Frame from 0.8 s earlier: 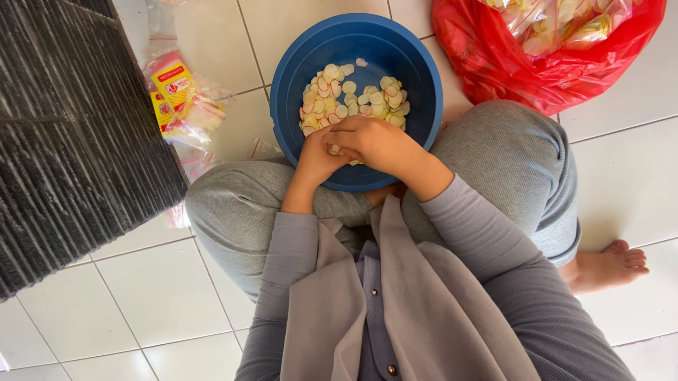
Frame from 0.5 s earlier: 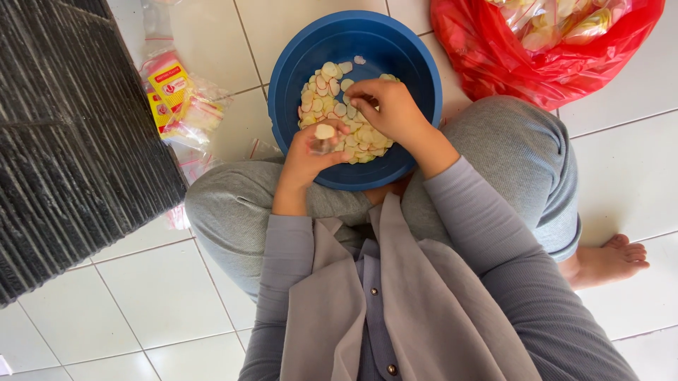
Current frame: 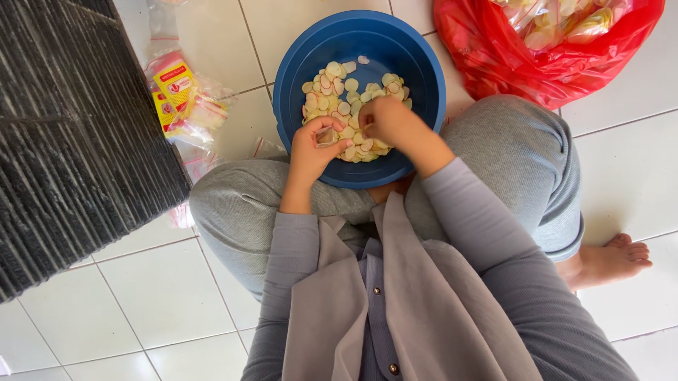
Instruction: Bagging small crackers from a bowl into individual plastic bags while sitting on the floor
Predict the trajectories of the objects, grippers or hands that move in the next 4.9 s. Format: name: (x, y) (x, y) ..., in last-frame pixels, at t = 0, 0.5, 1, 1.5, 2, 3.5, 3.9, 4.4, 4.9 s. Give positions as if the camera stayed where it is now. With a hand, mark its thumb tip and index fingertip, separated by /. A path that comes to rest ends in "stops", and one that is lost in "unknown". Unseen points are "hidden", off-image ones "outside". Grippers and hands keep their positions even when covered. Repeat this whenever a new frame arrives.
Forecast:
small clear plastic bag: (327, 138) (335, 144) (311, 137) (337, 140) (334, 146) (336, 143) (338, 149) (336, 143) (334, 136)
pinch of small round crackers: hidden hidden hidden (354, 130) (334, 140) hidden hidden hidden hidden
left hand: (354, 142)/(340, 131) (359, 149)/(351, 143) (338, 137)/(318, 137) (357, 143)/(350, 131) (353, 142)/(351, 139) (350, 144)/(350, 140) (356, 148)/(359, 130) (360, 140)/(357, 136) (351, 139)/(341, 131)
right hand: (359, 135)/(366, 127) (338, 148)/(338, 140) (358, 135)/(347, 122) (355, 126)/(343, 123) (333, 142)/(324, 137) (378, 130)/(368, 121) (341, 146)/(333, 144) (332, 142)/(329, 138) (343, 107)/(338, 105)

